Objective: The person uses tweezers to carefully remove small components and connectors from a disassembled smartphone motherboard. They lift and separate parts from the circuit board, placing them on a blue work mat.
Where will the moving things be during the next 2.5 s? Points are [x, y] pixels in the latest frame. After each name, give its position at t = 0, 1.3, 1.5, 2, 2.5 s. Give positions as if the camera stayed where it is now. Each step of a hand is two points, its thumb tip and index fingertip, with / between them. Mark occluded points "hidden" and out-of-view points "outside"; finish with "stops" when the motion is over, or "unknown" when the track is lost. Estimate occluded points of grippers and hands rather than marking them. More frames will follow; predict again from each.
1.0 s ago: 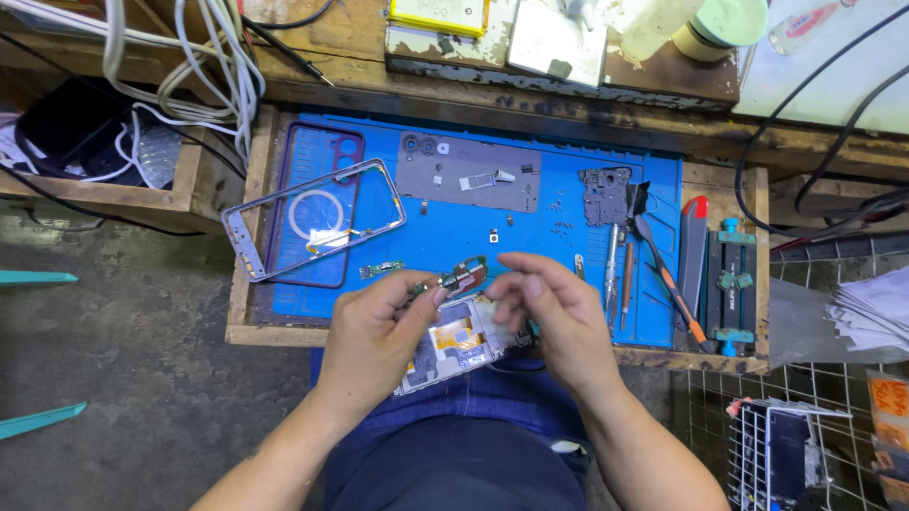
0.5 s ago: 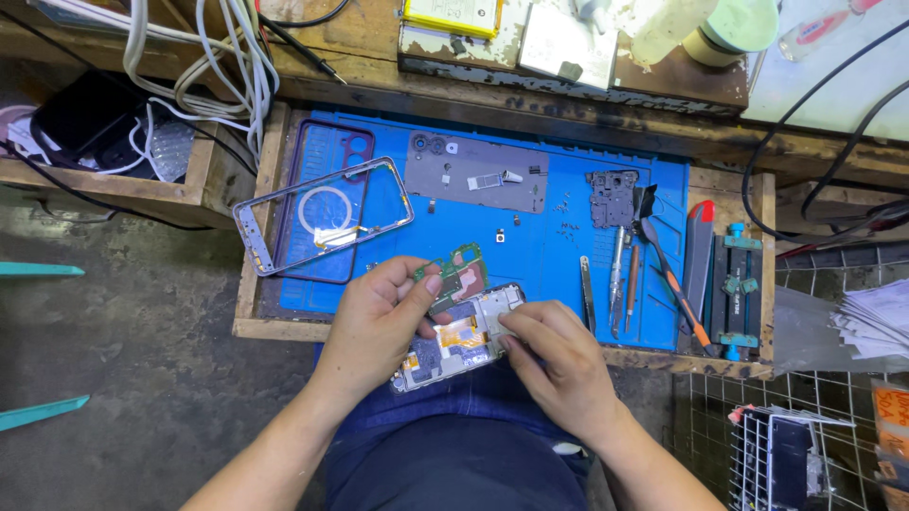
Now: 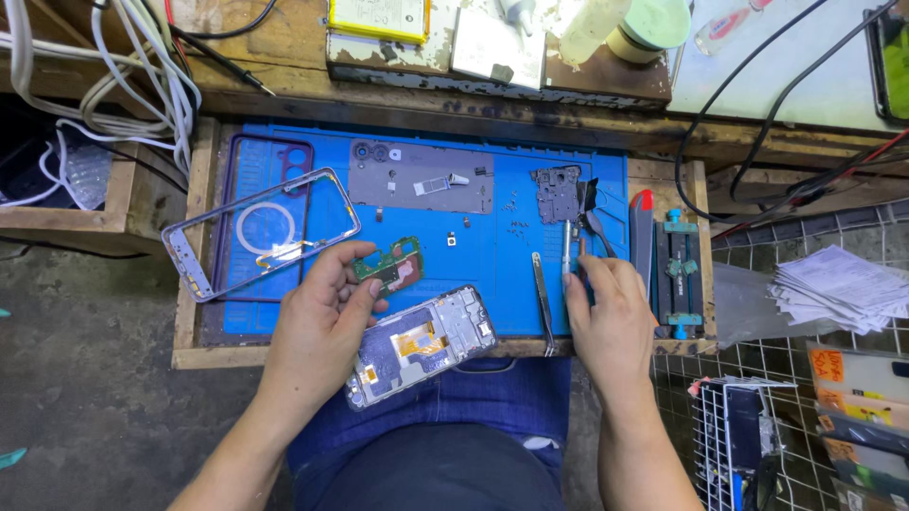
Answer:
green smartphone motherboard: [389, 267] [430, 287] [432, 289] [424, 287] [421, 279]
black brush with orange handle: [614, 258] [487, 296] [504, 277] [542, 241] [475, 281]
left hand: [378, 286]/[376, 250] [425, 320]/[420, 268] [426, 324]/[421, 271] [417, 322]/[412, 268] [414, 309]/[408, 252]
right hand: [569, 279]/[583, 260] [498, 310]/[467, 283] [508, 294]/[478, 268] [538, 264]/[524, 230] [489, 293]/[465, 264]

